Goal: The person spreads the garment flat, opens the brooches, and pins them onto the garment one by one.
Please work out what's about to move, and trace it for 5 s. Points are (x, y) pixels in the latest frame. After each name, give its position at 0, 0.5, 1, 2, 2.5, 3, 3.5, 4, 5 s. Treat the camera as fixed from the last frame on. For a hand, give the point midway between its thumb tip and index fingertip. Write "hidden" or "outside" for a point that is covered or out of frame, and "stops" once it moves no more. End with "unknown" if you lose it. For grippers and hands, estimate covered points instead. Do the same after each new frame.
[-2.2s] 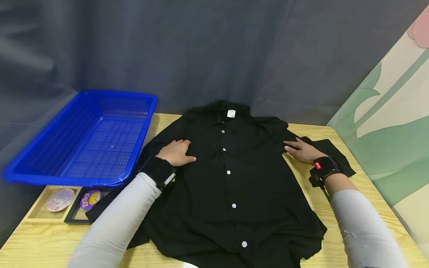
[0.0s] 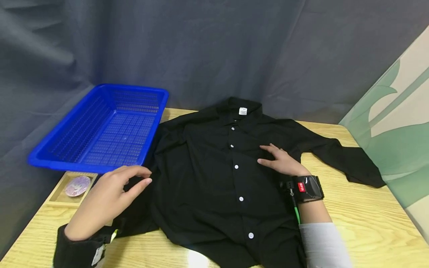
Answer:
purple and yellow round brooch: hidden hidden hidden (107, 184) (109, 185) (110, 186) (106, 189) (103, 192) (164, 198)
left hand: (155, 180) (120, 184) (130, 183) (116, 182) (118, 187) (118, 185) (115, 190) (110, 195) (171, 201)

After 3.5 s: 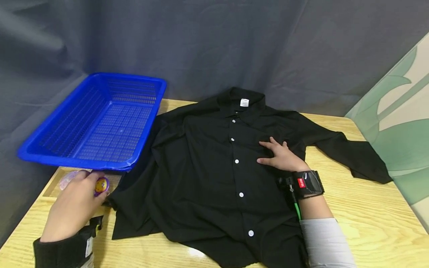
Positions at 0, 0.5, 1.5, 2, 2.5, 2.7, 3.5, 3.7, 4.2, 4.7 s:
purple and yellow round brooch: (100, 185) (96, 189) (160, 197) (185, 185) (214, 174) (223, 171) (231, 158) (231, 153) (234, 140) (237, 137)
left hand: (111, 186) (104, 192) (167, 198) (193, 187) (221, 176) (230, 173) (239, 158) (241, 152) (235, 138) (238, 138)

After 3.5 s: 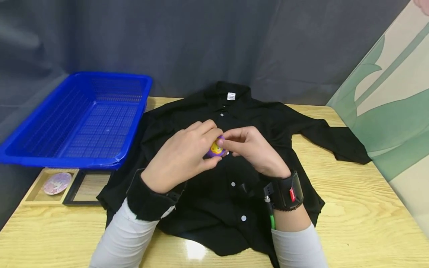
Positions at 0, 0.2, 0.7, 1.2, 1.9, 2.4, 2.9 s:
purple and yellow round brooch: (217, 147) (218, 143) (220, 131) (223, 128) (220, 125) (222, 126) (204, 122)
left hand: (225, 148) (227, 142) (221, 129) (224, 129) (224, 123) (227, 124) (208, 120)
right hand: (222, 143) (223, 139) (227, 128) (230, 123) (229, 124) (231, 125) (237, 119)

